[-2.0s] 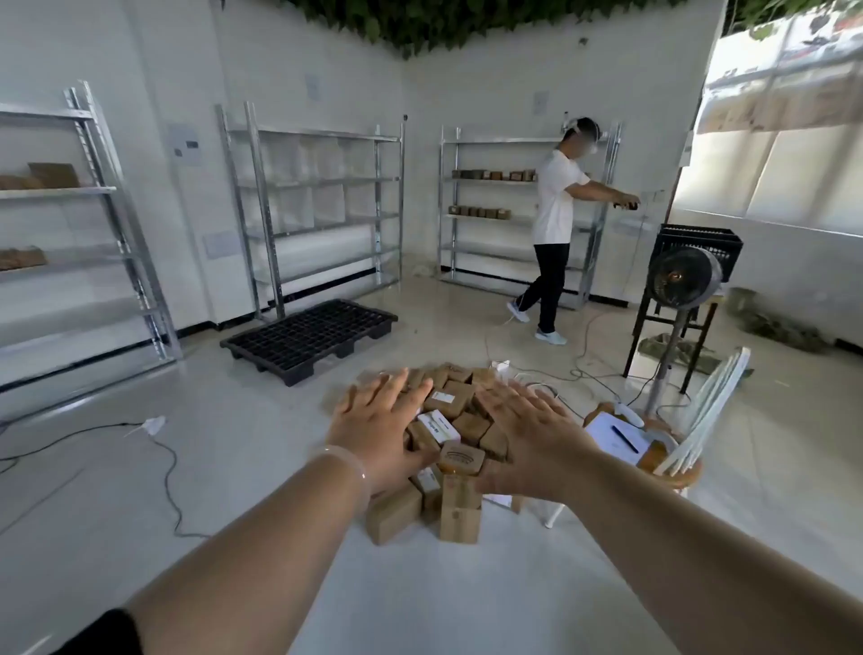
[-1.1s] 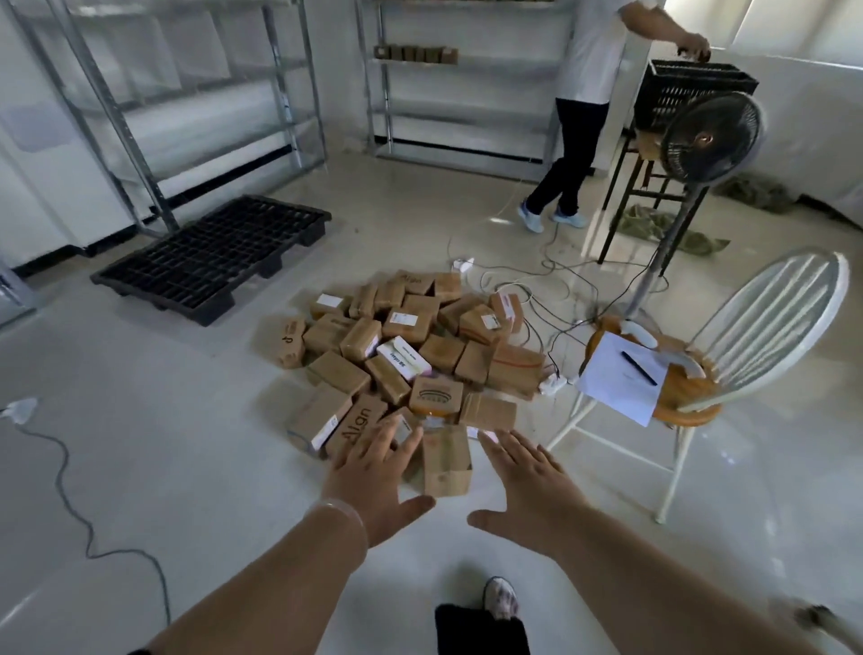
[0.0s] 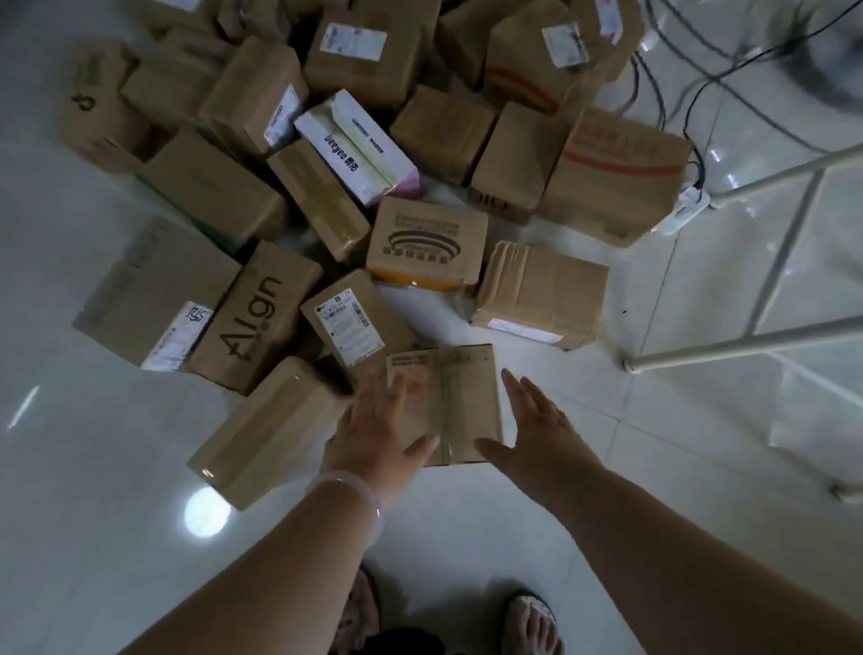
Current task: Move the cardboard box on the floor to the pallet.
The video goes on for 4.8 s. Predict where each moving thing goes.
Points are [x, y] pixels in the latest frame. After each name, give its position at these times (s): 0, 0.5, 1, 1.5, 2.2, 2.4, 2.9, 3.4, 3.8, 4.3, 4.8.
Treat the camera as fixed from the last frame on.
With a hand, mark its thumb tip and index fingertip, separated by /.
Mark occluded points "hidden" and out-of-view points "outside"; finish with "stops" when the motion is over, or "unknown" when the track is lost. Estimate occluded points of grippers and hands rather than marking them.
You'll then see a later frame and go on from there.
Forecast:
cardboard box with green-striped tape: [445, 402] [443, 405] [488, 292] hidden hidden hidden hidden hidden hidden outside outside
left hand: [435, 430]/[403, 363] [435, 421]/[383, 355] [458, 351]/[196, 59] unknown
right hand: [473, 437]/[506, 363] [453, 436]/[496, 356] [545, 428]/[754, 101] unknown

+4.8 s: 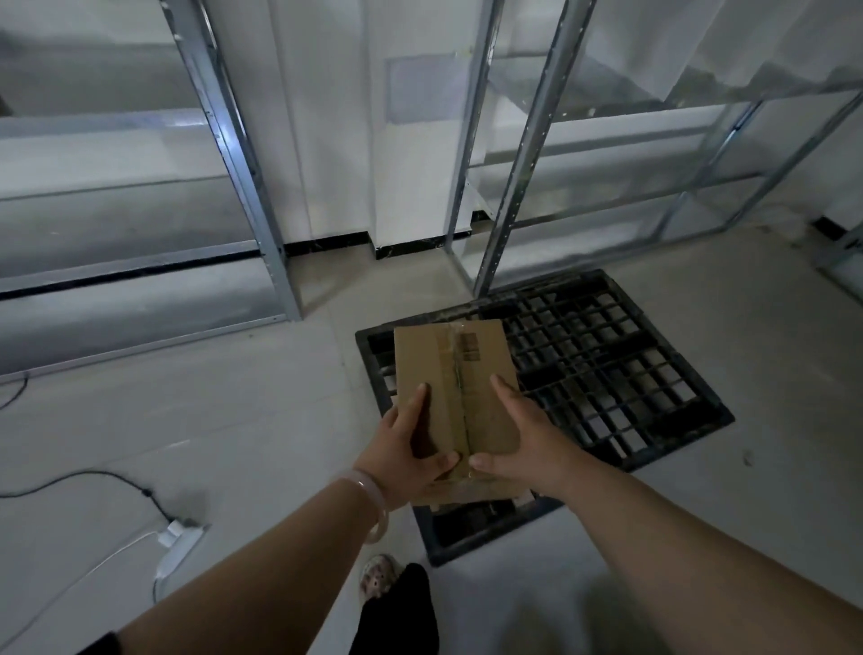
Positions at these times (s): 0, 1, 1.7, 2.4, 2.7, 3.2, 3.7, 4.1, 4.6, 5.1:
cardboard box with green-striped tape: [456, 402] [419, 324] [396, 341] stops
left hand: [454, 451]/[419, 377] [427, 339]/[402, 310] [403, 358]/[384, 334] [471, 360]/[465, 329] [540, 391]/[547, 361] [630, 549]/[665, 514] outside outside outside outside
right hand: [466, 458]/[494, 369] [433, 337]/[436, 300] [407, 357]/[411, 323] [475, 378]/[487, 350] [537, 402]/[563, 380] [602, 550]/[647, 542] outside outside outside outside

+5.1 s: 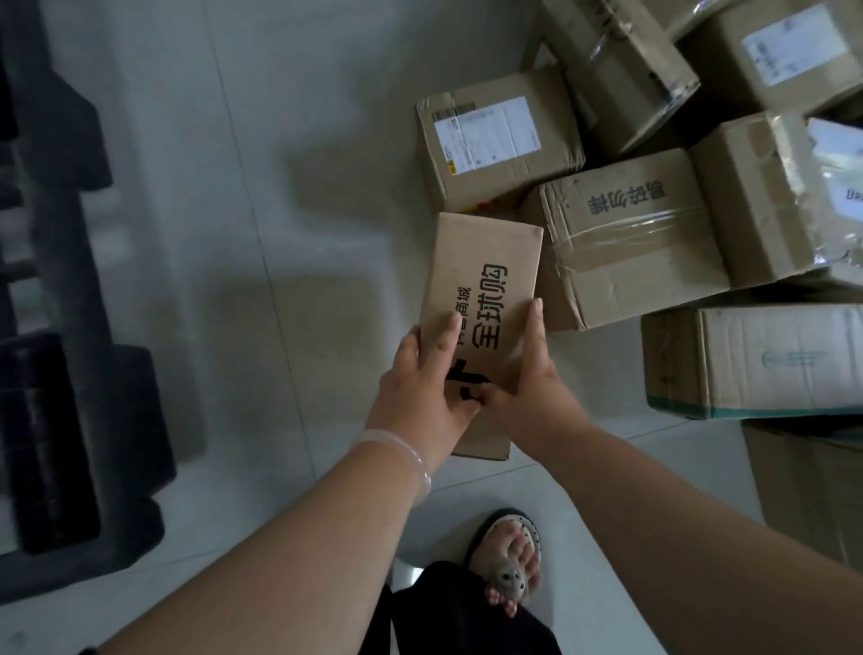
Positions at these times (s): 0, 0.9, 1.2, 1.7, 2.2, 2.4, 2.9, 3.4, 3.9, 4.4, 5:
narrow cardboard box with TikTok logo: [479, 331] outside hidden outside outside outside outside outside stops

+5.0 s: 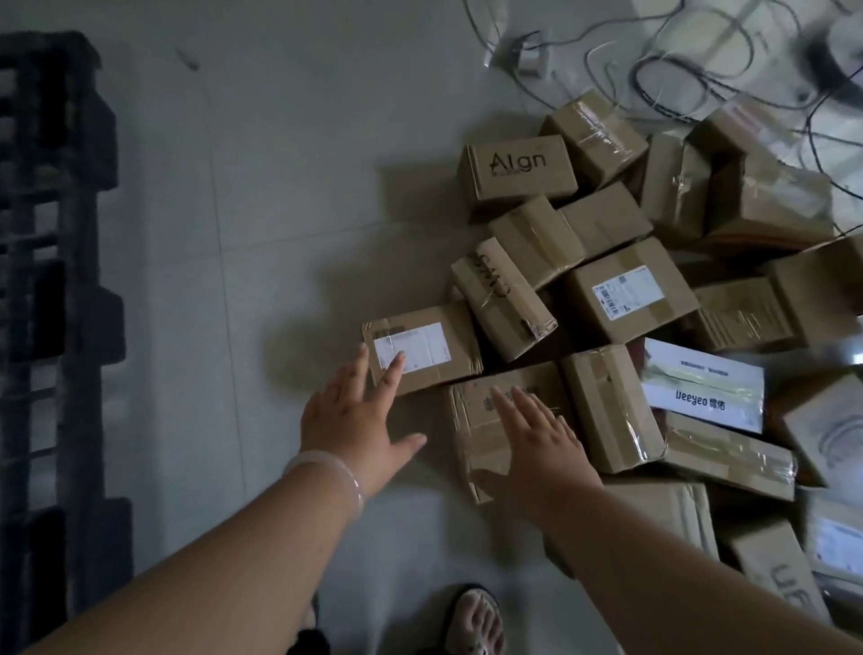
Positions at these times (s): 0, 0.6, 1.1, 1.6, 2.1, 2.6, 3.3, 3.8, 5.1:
wide cardboard box with Chinese fragile warning: [502, 421] [510, 427] [469, 455] [315, 455] outside outside outside outside outside
left hand: [427, 425]/[399, 344] [492, 464]/[487, 403] [450, 486]/[442, 421] [293, 522]/[217, 430] outside outside outside outside [253, 399]/[170, 289]
right hand: [470, 464]/[495, 377] [528, 438]/[561, 393] [488, 483]/[527, 422] [356, 483]/[380, 367] outside outside outside outside [283, 422]/[316, 311]

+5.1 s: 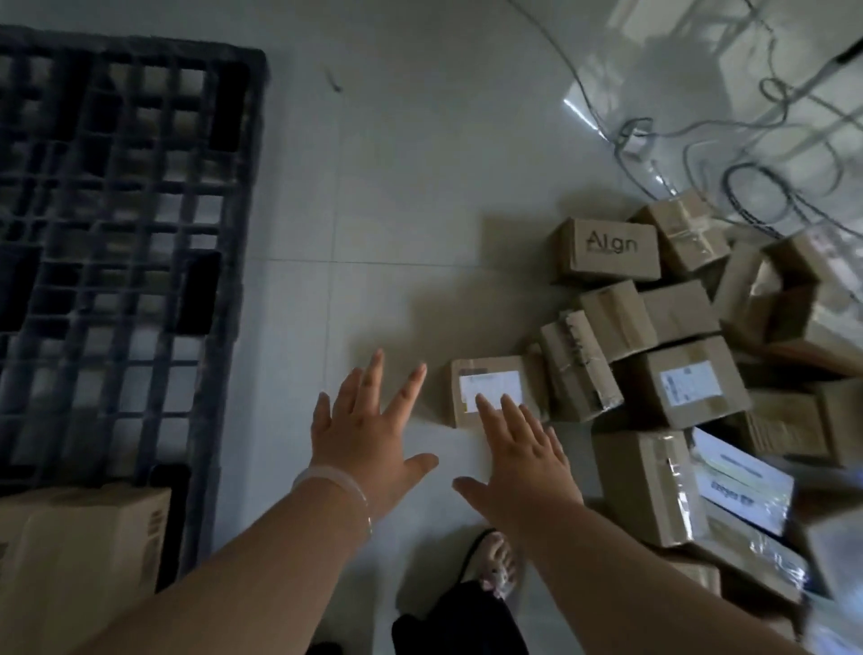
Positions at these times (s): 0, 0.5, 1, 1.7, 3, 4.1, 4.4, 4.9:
small cardboard box with white shipping label: [491, 390] [491, 390] [501, 389] [486, 384] outside outside outside outside
left hand: [438, 446]/[418, 363] [554, 403]/[556, 330] [485, 413]/[504, 372] [465, 409]/[469, 351] outside outside outside outside
right hand: [452, 466]/[486, 383] [601, 423]/[627, 364] [493, 430]/[526, 401] [478, 419]/[508, 362] outside outside outside outside

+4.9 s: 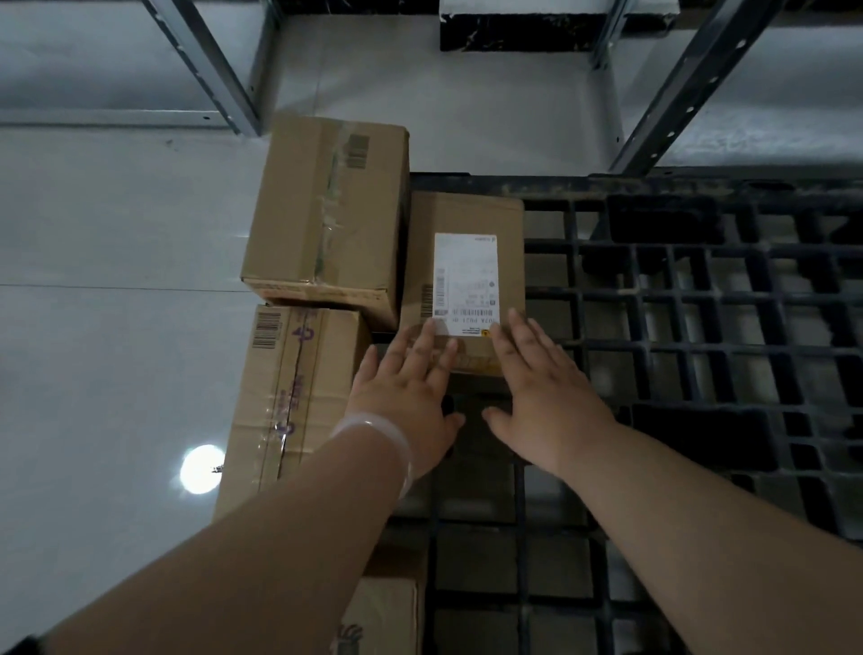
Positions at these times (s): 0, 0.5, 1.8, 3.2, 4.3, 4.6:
small cardboard box with white shipping label: [464, 280] [459, 249] hidden hidden [457, 252] [457, 252]

